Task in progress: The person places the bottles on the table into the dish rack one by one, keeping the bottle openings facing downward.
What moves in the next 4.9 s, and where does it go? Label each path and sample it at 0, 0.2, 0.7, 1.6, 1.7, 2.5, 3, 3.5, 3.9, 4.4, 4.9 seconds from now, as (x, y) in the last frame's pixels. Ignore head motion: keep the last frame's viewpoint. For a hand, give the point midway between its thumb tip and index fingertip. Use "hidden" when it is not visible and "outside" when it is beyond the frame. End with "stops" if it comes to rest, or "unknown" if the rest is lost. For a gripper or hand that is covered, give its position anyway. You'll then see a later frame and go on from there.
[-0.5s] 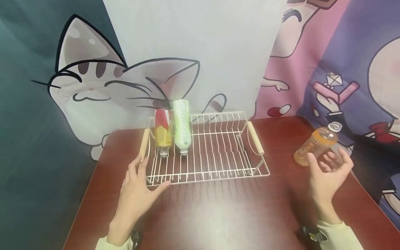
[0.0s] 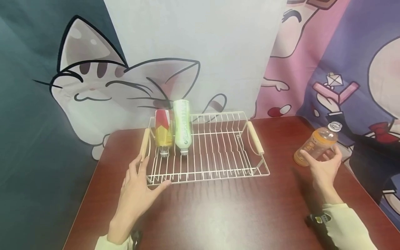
clear bottle with orange label: (316, 146) (315, 146) (315, 145) (315, 145) (318, 145) (318, 152) (313, 159) (306, 165) (298, 165) (277, 169) (259, 170)
left hand: (157, 168) (157, 168) (156, 168) (156, 168) (156, 168) (154, 166) (154, 165) (154, 164) (155, 164) (172, 169) (195, 177)
right hand: (319, 148) (317, 147) (317, 146) (316, 145) (317, 144) (315, 153) (310, 157) (304, 161) (296, 162) (276, 167) (260, 170)

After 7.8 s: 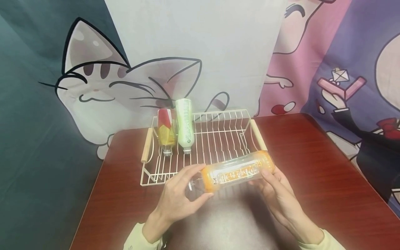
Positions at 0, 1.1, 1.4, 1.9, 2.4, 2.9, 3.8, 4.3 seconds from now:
clear bottle with orange label: (235, 172) (230, 167) (229, 169) (228, 170) (224, 168) (224, 166) (230, 144) (225, 122)
left hand: (209, 180) (214, 186) (216, 188) (219, 192) (219, 192) (208, 188) (161, 167) (160, 166)
right hand: (258, 164) (247, 148) (236, 152) (232, 149) (225, 144) (224, 140) (233, 118) (227, 93)

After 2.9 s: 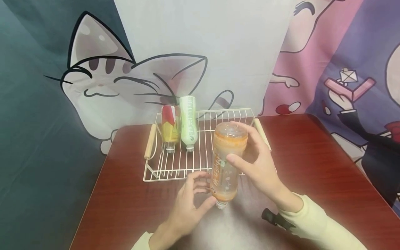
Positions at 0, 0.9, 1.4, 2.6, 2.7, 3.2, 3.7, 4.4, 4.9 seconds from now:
clear bottle with orange label: (227, 165) (235, 143) (230, 121) (221, 105) (220, 106) (213, 111) (209, 119) stops
left hand: (211, 186) (164, 164) stops
right hand: (228, 139) (238, 117) (233, 92) (223, 80) (222, 81) (214, 86) (210, 96) (209, 99) (209, 100)

